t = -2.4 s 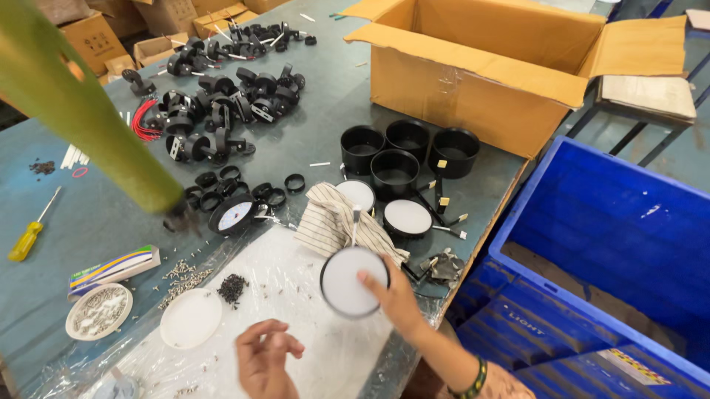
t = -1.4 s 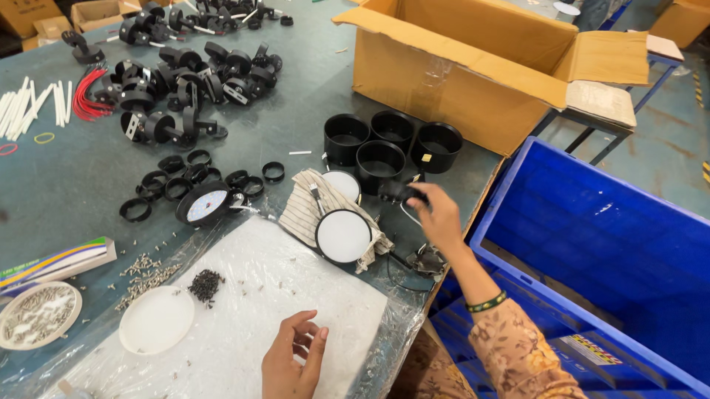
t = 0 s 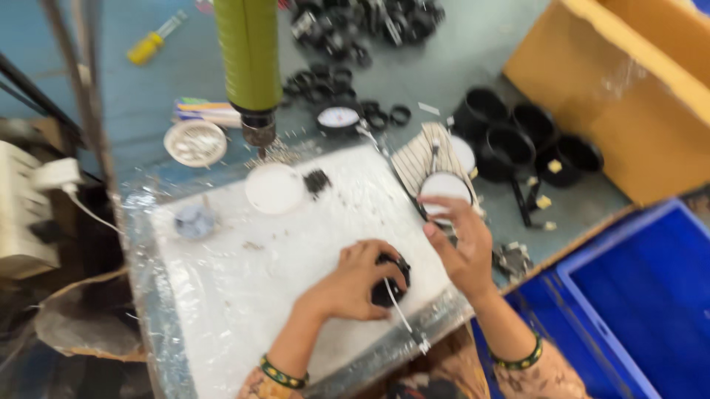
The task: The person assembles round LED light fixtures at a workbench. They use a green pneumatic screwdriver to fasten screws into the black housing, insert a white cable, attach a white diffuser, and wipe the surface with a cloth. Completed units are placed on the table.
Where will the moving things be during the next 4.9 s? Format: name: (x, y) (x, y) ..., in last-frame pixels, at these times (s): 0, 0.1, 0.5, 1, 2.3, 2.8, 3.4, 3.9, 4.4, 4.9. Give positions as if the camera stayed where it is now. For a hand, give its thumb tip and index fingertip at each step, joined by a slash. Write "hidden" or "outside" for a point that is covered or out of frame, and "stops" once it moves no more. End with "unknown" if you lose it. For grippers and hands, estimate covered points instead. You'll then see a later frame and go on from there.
green pneumatic screwdriver: (248, 50) (248, 50) (219, 18) (505, 178) (499, 221) (502, 214) (501, 211) (503, 212) (484, 205) (518, 161)
left hand: (384, 319)/(397, 290) (391, 319)/(399, 288) (397, 269)/(396, 266) (382, 272)/(392, 263) (384, 276)/(396, 259) (386, 279)/(397, 260) (386, 279)/(396, 255) (387, 279)/(395, 258) (387, 284)/(396, 258) (392, 287)/(396, 266)
right hand: (427, 224)/(428, 205) (418, 163)/(414, 105) outside (521, 216)/(456, 172) (511, 251)/(455, 209) (517, 248)/(460, 202) (510, 244)/(459, 200) (507, 239)/(459, 197) (497, 238)/(445, 198) (495, 221)/(475, 171)

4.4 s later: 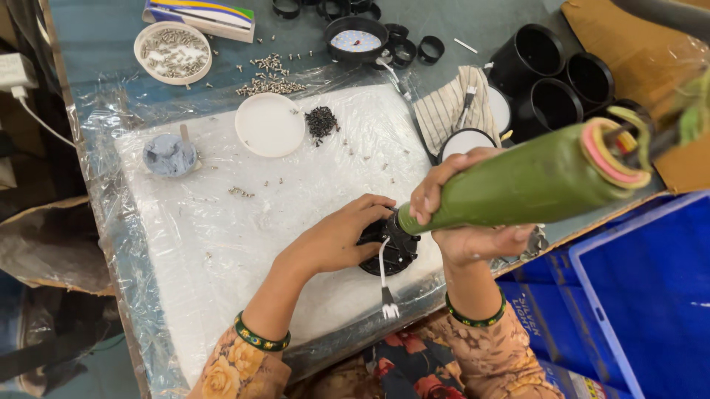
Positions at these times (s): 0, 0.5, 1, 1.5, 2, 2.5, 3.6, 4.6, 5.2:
green pneumatic screwdriver: (521, 182) (582, 127) (525, 125) hidden hidden hidden hidden outside outside
left hand: (380, 250)/(393, 221) (384, 253)/(391, 230) (394, 255)/(393, 236) (393, 248)/(385, 232) (365, 217)/(360, 203) (376, 265)/(388, 225) (377, 279)/(390, 213) (378, 276)/(393, 206) (364, 276)/(378, 205)
right hand: (537, 233)/(470, 163) (556, 223)/(528, 139) (516, 185)/(509, 177) (439, 242)/(437, 234) (406, 283)/(399, 273) (407, 237)/(402, 235) (390, 241)/(397, 239) (392, 241)/(401, 239) (383, 238)/(394, 240)

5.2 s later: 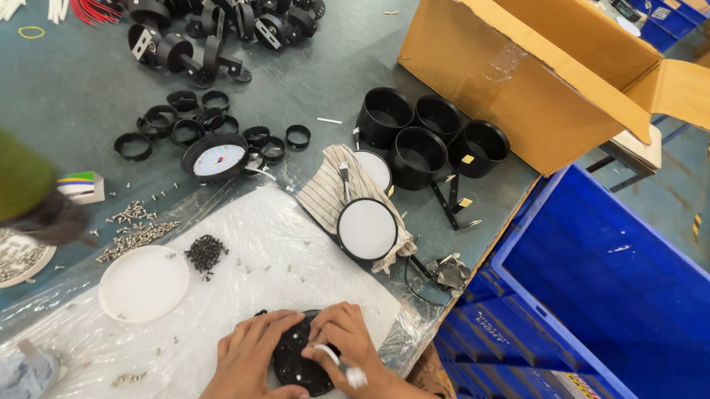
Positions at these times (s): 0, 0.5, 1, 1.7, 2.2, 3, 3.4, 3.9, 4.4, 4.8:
round black light with white diffuser: (305, 352) (303, 353) (301, 350) (321, 353) stops
left hand: outside/(300, 309) (297, 359)/(299, 317) (294, 357)/(295, 314) (316, 398)/(308, 319) (324, 346)/(325, 328) (328, 344)/(331, 333) (323, 369)/(309, 338) (303, 356)/(293, 338) (298, 359)/(287, 349) (295, 359)/(289, 348)
right hand: (308, 355)/(319, 352) (306, 356)/(324, 353) (305, 354)/(323, 352) (318, 357)/(327, 343) (349, 319)/(346, 317) (331, 325)/(333, 319) (327, 308)/(327, 311) (315, 315)/(321, 309) (320, 329)/(315, 290) (318, 331)/(316, 319)

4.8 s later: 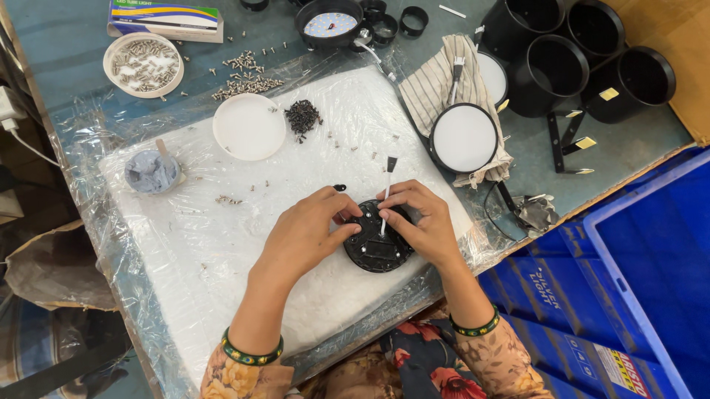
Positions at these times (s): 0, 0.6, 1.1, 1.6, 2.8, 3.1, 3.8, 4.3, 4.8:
green pneumatic screwdriver: outside outside outside outside outside outside outside (511, 26) (571, 166)
left hand: (357, 228)/(353, 218) (326, 191)/(323, 175) (361, 200)/(365, 191) (377, 231)/(385, 223) (382, 249)/(386, 224) (383, 245)/(387, 224) (388, 248)/(390, 230) (379, 233)/(386, 230) (379, 227)/(376, 205)
right hand: (381, 215)/(382, 203) (382, 228)/(382, 208) (383, 236)/(381, 206) (406, 222)/(382, 203) (381, 286)/(382, 190) (384, 286)/(384, 191) outside outside (583, 222)/(487, 162)

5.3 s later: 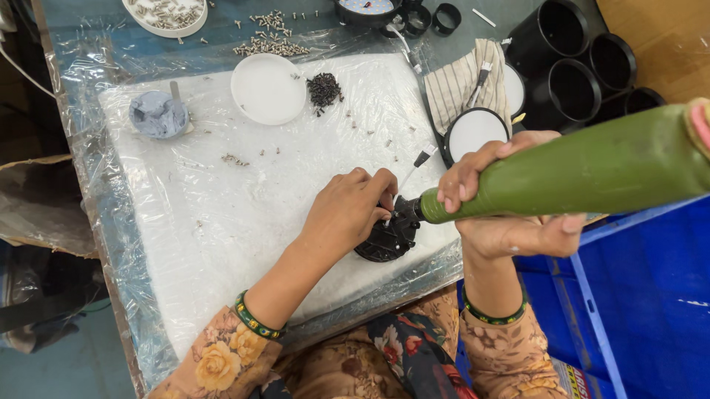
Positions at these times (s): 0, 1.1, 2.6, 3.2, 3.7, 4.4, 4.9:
green pneumatic screwdriver: (571, 172) (562, 197) (550, 179) (541, 172) (519, 183) (557, 197) (547, 216)
left hand: (389, 214)/(387, 193) (389, 214)/(387, 191) (379, 243)/(394, 193) (375, 275)/(400, 204) (371, 274)/(399, 207) (370, 274)/(398, 222) (375, 272)/(402, 205)
right hand: (596, 214)/(513, 157) (595, 235)/(502, 166) (592, 225)/(491, 163) (564, 222)/(467, 164) (543, 241)/(453, 175) (576, 243)/(486, 176) (555, 262)/(471, 198)

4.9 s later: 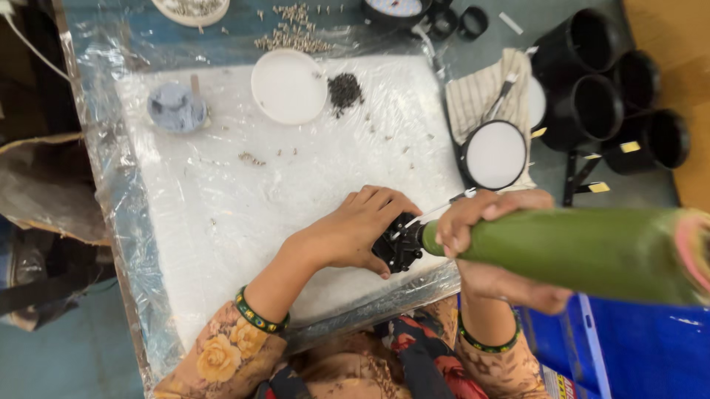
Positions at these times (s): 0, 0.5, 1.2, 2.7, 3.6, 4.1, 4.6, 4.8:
green pneumatic screwdriver: (577, 249) (503, 121) outside outside outside outside outside (603, 178)
round black light with white diffuser: (394, 239) (405, 244) (406, 201) (537, 27) stops
round black housing with exposed LED board: (395, 7) (395, 7) (395, 7) outside (364, 248) (356, 249) (359, 235) (359, 239)
left hand: (383, 279)/(417, 213) (386, 275)/(420, 201) (367, 158)/(404, 172) (419, 227)/(415, 199) (338, 130)/(336, 122) (400, 199)/(395, 172) (373, 217)/(383, 201) (369, 216)/(380, 211)
right hand: (582, 300)/(496, 219) (436, 203)/(462, 189) (467, 216)/(428, 192) (420, 31)/outside (380, 212)/(369, 195) unknown

